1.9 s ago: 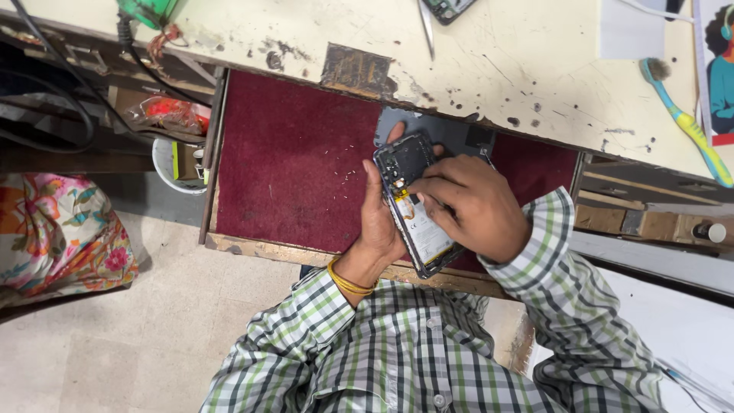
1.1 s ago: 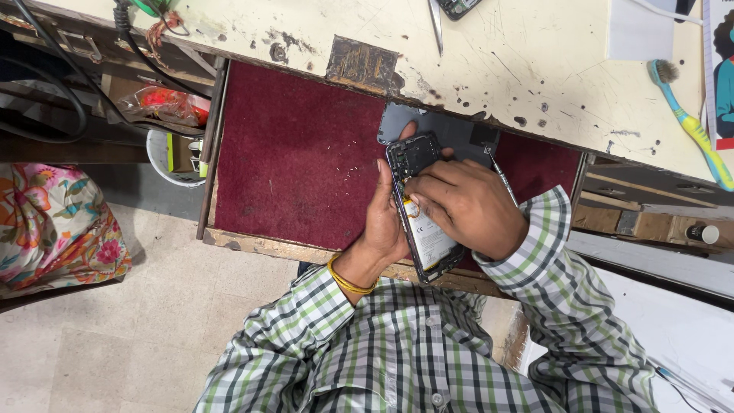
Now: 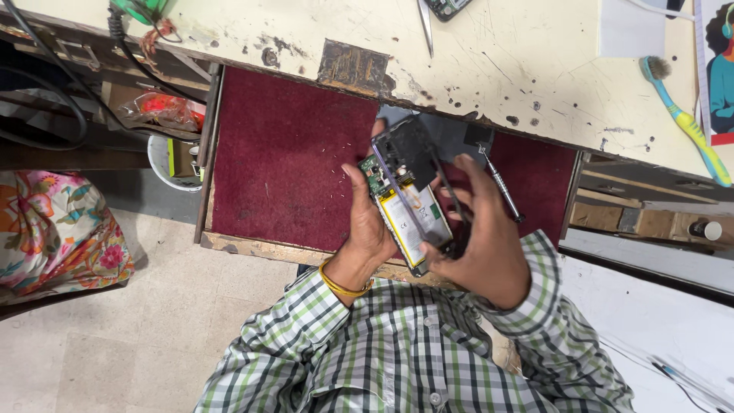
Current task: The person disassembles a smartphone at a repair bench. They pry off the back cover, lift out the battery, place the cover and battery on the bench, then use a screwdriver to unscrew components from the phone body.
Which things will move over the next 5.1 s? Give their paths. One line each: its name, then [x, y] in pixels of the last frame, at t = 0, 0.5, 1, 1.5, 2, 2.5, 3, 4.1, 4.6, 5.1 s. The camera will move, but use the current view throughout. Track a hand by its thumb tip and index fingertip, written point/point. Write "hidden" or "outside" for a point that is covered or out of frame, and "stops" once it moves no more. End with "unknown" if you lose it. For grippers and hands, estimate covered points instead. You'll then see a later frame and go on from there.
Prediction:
opened smartphone body: [404, 209] [358, 218] [394, 227] [395, 226] [404, 234] [384, 210] [439, 249] [416, 221] [419, 292] [417, 293]
black plastic phone midframe: [421, 187] [430, 188] [434, 179] stops
yellow-edged phone battery: [415, 224] [367, 232] [399, 243] [402, 241] [408, 250] [397, 222] [448, 244] [421, 208] [423, 279] [425, 280]
left hand: [344, 170]/[382, 127] [278, 189]/[322, 135] [332, 183]/[382, 138] [338, 179]/[384, 137] [354, 184]/[398, 148] [301, 185]/[345, 128] [410, 193]/[475, 217] [394, 213]/[407, 162] [417, 269]/[432, 225] [417, 276]/[430, 226]
right hand: [422, 246]/[469, 159] [435, 230]/[455, 175] [413, 207]/[418, 186] [410, 205]/[415, 179] [418, 210]/[419, 180] [424, 237]/[412, 219] [451, 226]/[438, 213] [407, 244]/[426, 245] [414, 296]/[426, 300] [421, 302]/[442, 305]

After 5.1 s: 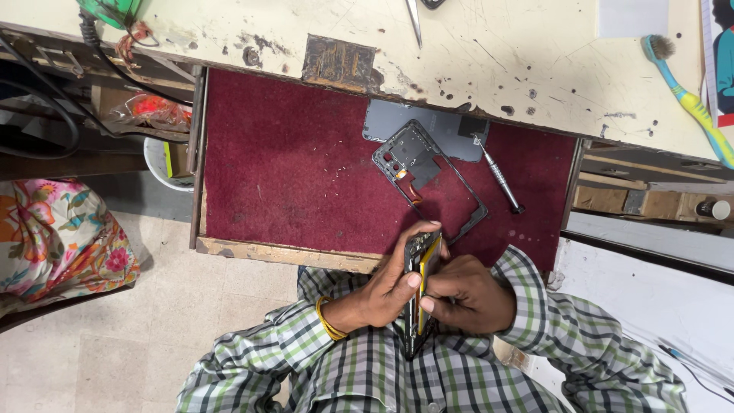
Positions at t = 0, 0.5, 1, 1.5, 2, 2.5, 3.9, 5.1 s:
opened smartphone body: [420, 293] [411, 274] [388, 233] [388, 197] [424, 176] [417, 195] [423, 191] [417, 181]
yellow-edged phone battery: [428, 281] [444, 271] [513, 179] [558, 28] [558, 28] [558, 28] [571, 24] hidden
left hand: [419, 276]/[434, 223] [399, 251]/[412, 206] [354, 190]/[381, 150] [341, 165]/[363, 113] [348, 187]/[351, 140] [410, 232]/[410, 203] [540, 69]/[508, 32] unknown
right hand: [424, 302]/[446, 305] [458, 282]/[455, 281] [512, 185]/[529, 179] [565, 109]/[562, 84] [496, 158]/[480, 146] [482, 145]/[443, 141] [449, 204]/[435, 183] [449, 199]/[436, 178]

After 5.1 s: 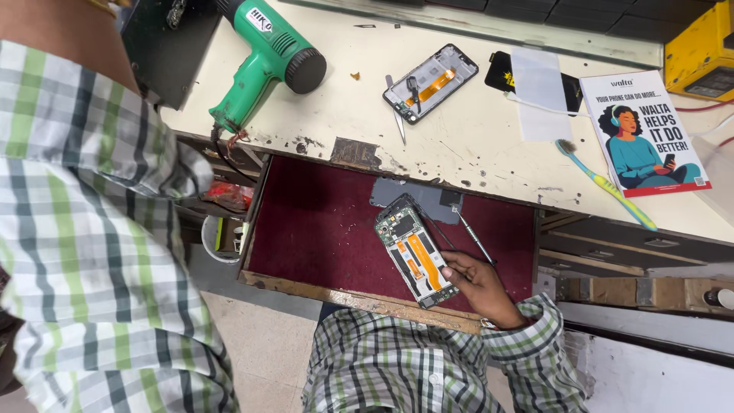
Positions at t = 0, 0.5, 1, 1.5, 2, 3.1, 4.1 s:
opened smartphone body: [415, 252] [415, 254] [418, 257] [426, 245] [417, 247] [430, 240] [438, 224]
right hand: [441, 268]/[431, 252] [442, 273]/[433, 257] [452, 275]/[441, 259] [459, 273]/[449, 251] [445, 289]/[439, 257] [453, 282]/[449, 248] [453, 267]/[456, 233]

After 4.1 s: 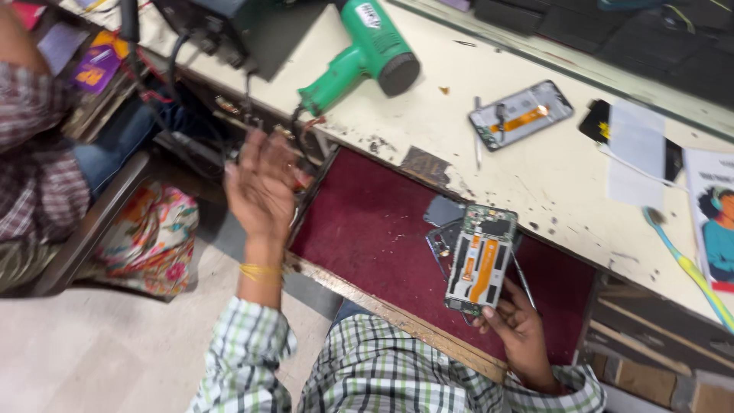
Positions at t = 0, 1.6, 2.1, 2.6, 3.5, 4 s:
opened smartphone body: [481, 260] [462, 342] [463, 341] [465, 339] [464, 274] [450, 265]
yellow-edged phone battery with green sticker: hidden hidden hidden hidden [360, 212] [458, 294]
left hand: [230, 164]/[260, 131] [113, 18]/[97, 1] unknown
right hand: [486, 309]/[496, 274] [492, 358]/[473, 345] [491, 367]/[481, 349] [482, 372]/[480, 343] [483, 316]/[481, 278] [469, 319]/[475, 282]

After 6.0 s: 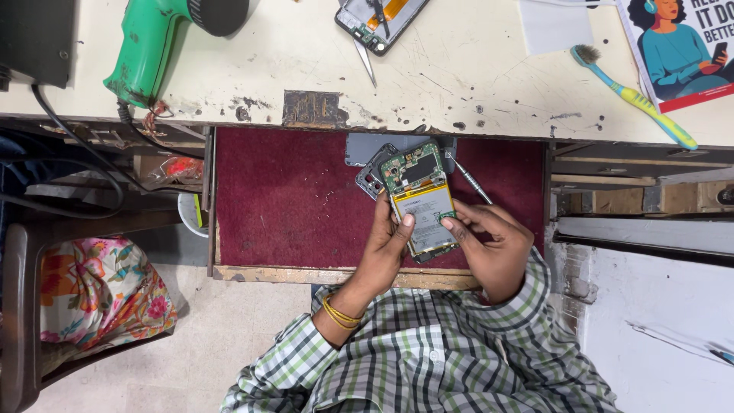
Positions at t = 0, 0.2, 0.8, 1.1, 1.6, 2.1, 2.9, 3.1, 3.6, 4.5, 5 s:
opened smartphone body: [420, 201] [420, 205] [418, 207] [420, 212] [439, 227] [440, 229] [422, 206] [429, 219] [415, 220] [414, 216] [409, 221]
yellow-edged phone battery with green sticker: [427, 218] [425, 220] [423, 223] [424, 226] [438, 243] [438, 244] [428, 220] [438, 231] [422, 227] hidden hidden
left hand: [410, 218]/[401, 181] [410, 219]/[401, 184] [404, 220]/[403, 187] [406, 224]/[407, 195] [428, 237]/[428, 208] [430, 239]/[426, 210] [407, 225]/[401, 192] [402, 230]/[402, 174] [376, 207]/[391, 182] [380, 202]/[383, 185] [390, 211]/[395, 195]
right hand: [446, 220]/[457, 197] [446, 224]/[460, 203] [456, 242]/[450, 230] [456, 234]/[451, 218] [466, 205]/[457, 198] [465, 209]/[455, 200] [457, 224]/[442, 225] [467, 226]/[449, 228] [464, 228]/[445, 220] [440, 245]/[437, 213] [429, 219]/[426, 211]

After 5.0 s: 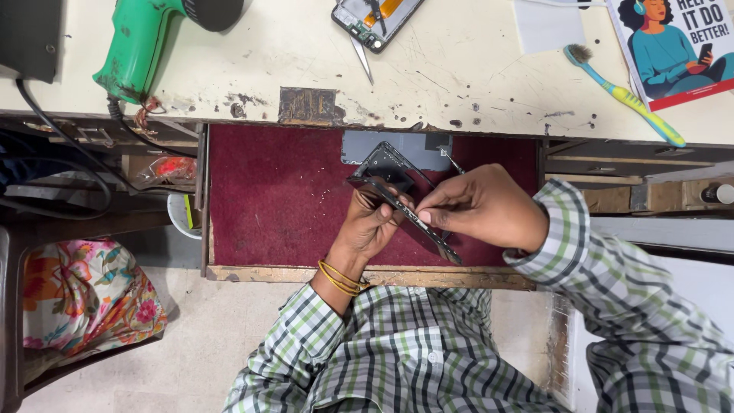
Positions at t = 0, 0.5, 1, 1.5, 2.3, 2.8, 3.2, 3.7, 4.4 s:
left hand: [386, 210]/[391, 194] [393, 212]/[399, 195] [396, 214]/[402, 196] [397, 208]/[401, 191] [398, 196]/[401, 176] [401, 198]/[403, 177] [404, 199]/[407, 179] stops

